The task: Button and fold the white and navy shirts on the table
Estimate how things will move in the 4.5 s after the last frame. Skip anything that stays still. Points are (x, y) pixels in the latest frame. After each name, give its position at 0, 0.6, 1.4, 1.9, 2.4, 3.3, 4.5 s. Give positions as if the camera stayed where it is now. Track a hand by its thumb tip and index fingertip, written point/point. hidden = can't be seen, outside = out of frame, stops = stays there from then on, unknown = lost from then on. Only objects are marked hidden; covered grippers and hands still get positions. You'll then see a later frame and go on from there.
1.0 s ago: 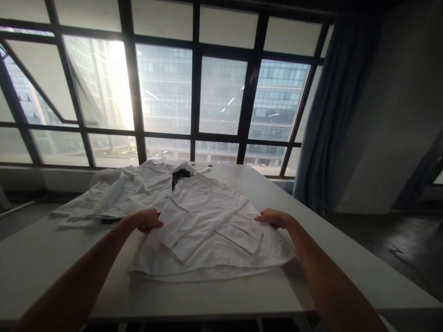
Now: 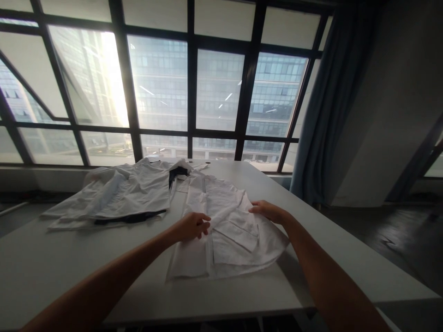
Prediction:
white shirt: (220, 229) (209, 226) (207, 229) (212, 229) (202, 222) (209, 229) (210, 224)
left hand: (208, 224)/(210, 219) (203, 229)/(205, 218) (211, 247)/(214, 224) (210, 258)/(217, 237) (208, 249)/(215, 238) (218, 211)/(217, 208) (216, 183)/(214, 180)

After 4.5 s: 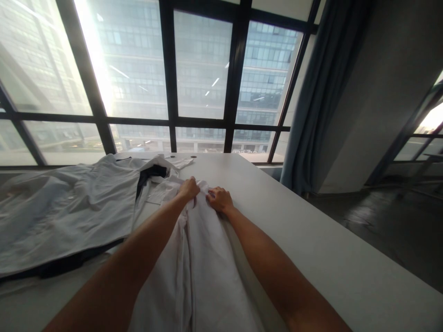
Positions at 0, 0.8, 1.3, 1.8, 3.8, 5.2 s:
white shirt: (194, 244) (187, 250) (192, 246) (192, 242) (191, 236) (185, 290)
left hand: (201, 186)/(198, 183) (189, 215)/(190, 206) (183, 207)/(185, 200) (185, 197)/(182, 197) (181, 193)/(179, 187) (129, 302)/(150, 285)
right hand: (208, 194)/(209, 192) (198, 202)/(197, 204) (186, 214)/(189, 203) (190, 214)/(189, 206) (177, 235)/(174, 219) (232, 299)/(214, 277)

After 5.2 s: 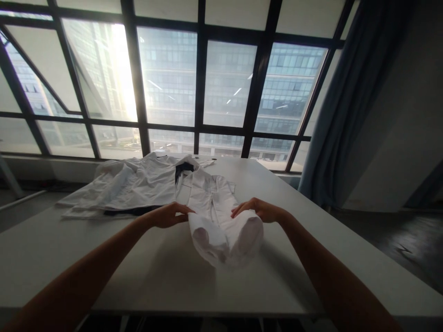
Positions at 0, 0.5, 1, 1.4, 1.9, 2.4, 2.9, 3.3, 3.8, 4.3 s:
white shirt: (218, 221) (213, 198) (210, 206) (209, 207) (210, 208) (209, 208) (212, 211) (209, 210) (216, 223) (214, 221)
left hand: (192, 220)/(198, 220) (194, 186)/(190, 197) (194, 208)/(189, 190) (192, 188)/(185, 190) (190, 188)/(187, 183) (192, 203)/(182, 196) (194, 227)/(190, 206) (216, 220)/(213, 209) (195, 221)/(208, 214) (228, 243)/(229, 226)
right hand: (244, 225)/(233, 220) (230, 185)/(232, 195) (230, 195)/(227, 184) (225, 194)/(229, 188) (228, 192)/(231, 187) (231, 208)/(232, 204) (238, 227)/(237, 212) (213, 214)/(210, 204) (223, 210)/(230, 219) (228, 212)/(225, 205)

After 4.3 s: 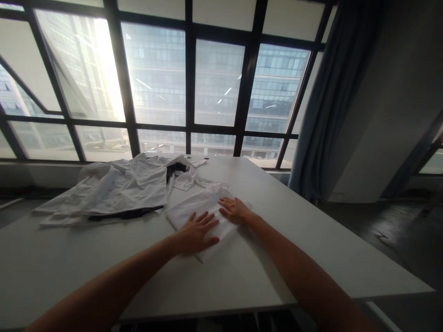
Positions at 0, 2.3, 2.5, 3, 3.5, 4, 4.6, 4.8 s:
white shirt: (206, 219) (236, 201) (251, 193) (264, 187) (272, 183) stops
white shirt: (128, 186) (128, 186) (128, 186) (128, 186) (128, 186) (128, 186) (124, 186) (144, 184)
left hand: (220, 240)/(221, 223) (202, 229)/(208, 223) (202, 229)/(207, 224) (201, 230)/(207, 224) (202, 230)/(207, 224) (164, 201)/(160, 200) (161, 179)/(163, 183) (188, 195)/(186, 199)
right hand: (220, 209)/(218, 202) (225, 214)/(232, 204) (248, 199)/(253, 193) unknown

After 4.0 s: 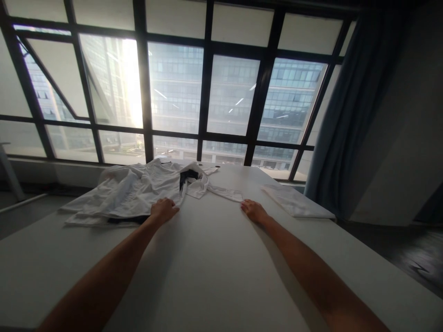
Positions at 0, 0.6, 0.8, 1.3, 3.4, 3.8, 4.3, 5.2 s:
white shirt: (143, 191) (143, 191) (164, 190) (169, 213) (206, 233) (198, 229) (204, 226) (215, 220)
left hand: (178, 208)/(174, 207) (179, 186)/(180, 189) (207, 205)/(205, 209) (201, 225)/(200, 242) (131, 174)/(128, 186) unknown
right hand: (243, 205)/(242, 202) (243, 206)/(242, 203) (225, 207)/(224, 194) unknown

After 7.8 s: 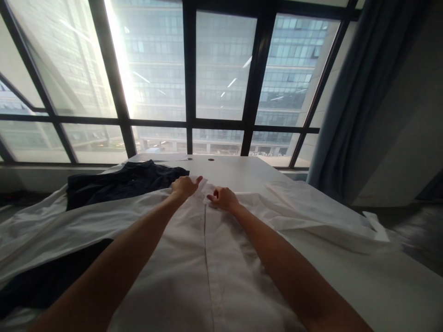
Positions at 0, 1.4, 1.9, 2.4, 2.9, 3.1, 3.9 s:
white shirt: (208, 254) (207, 261) (206, 260) (206, 259) (206, 258) (206, 259) (207, 263)
left hand: (200, 177)/(189, 182) (186, 186)/(181, 185) (172, 194)/(177, 187) (176, 186)/(175, 172) (182, 192)/(184, 183) (185, 190)/(188, 190) (199, 194)/(196, 200)
right hand: (208, 196)/(213, 195) (233, 177)/(232, 183) (239, 178)/(237, 176) (236, 189)/(234, 184) (229, 193)/(225, 186) (221, 194)/(216, 191) (205, 198)/(203, 198)

